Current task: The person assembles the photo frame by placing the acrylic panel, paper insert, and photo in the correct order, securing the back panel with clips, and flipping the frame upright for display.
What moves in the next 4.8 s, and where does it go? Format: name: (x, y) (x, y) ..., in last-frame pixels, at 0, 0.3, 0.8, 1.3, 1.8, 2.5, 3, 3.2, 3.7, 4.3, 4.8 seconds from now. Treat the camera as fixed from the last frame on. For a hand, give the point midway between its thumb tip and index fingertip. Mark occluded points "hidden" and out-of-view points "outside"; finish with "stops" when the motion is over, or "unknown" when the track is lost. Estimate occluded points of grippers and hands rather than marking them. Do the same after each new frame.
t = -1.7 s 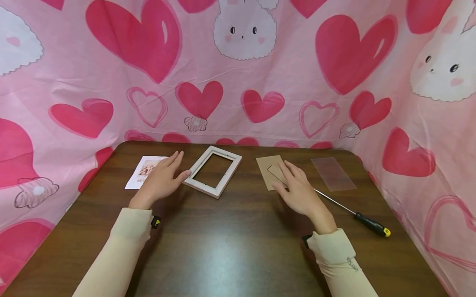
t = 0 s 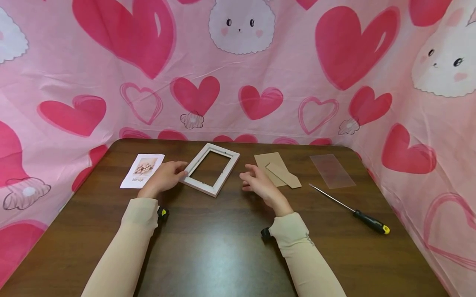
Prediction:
white photo frame: (210, 169) (211, 169) (215, 171) (222, 174) (227, 177) (231, 179) stops
left hand: (186, 169) (188, 171) (193, 176) (202, 180) (208, 183) (212, 186) (213, 187) stops
right hand: (242, 170) (242, 171) (242, 173) (242, 177) (245, 179) (249, 182) (250, 183) (250, 183) (261, 170) (331, 166) (344, 180)

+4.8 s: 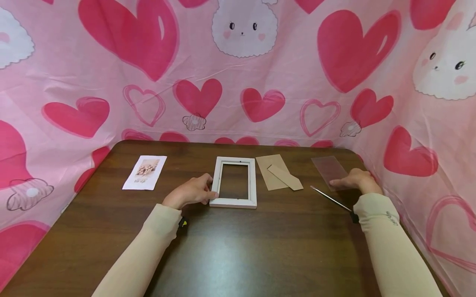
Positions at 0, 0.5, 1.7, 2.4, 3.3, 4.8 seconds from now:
clear acrylic panel: (333, 172) (334, 173) hidden (290, 150) (244, 161) (236, 177)

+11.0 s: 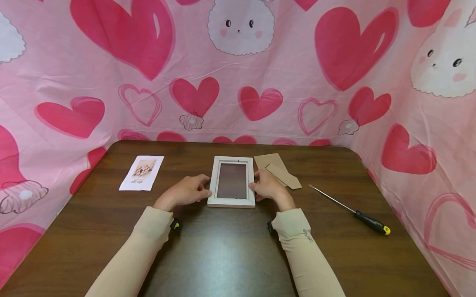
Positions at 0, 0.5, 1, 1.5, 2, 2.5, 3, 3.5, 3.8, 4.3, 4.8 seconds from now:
printed paper photo: (142, 172) (142, 172) (147, 171) (154, 171) (163, 170) (167, 160) (180, 164) (207, 168) (219, 171) (229, 174) (234, 172)
left hand: (208, 188) (166, 168) (148, 172) (154, 176) (158, 169) (158, 155) (169, 157) (198, 164) (209, 165) (219, 165) (225, 174)

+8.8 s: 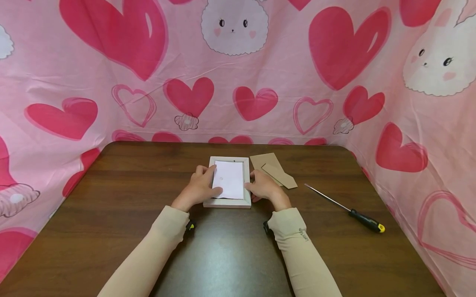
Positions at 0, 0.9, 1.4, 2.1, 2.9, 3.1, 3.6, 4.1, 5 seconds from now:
brown back panel with stand: (270, 169) (270, 169) (270, 169) (270, 169) (270, 169) (270, 169) (269, 170) (272, 171) (263, 161)
left hand: (218, 178) (220, 179) (220, 179) (219, 179) (213, 173) (208, 173) (207, 179) stops
right hand: (247, 182) (247, 183) (247, 183) (246, 183) (260, 170) (274, 166) (277, 174) (280, 174) (273, 159)

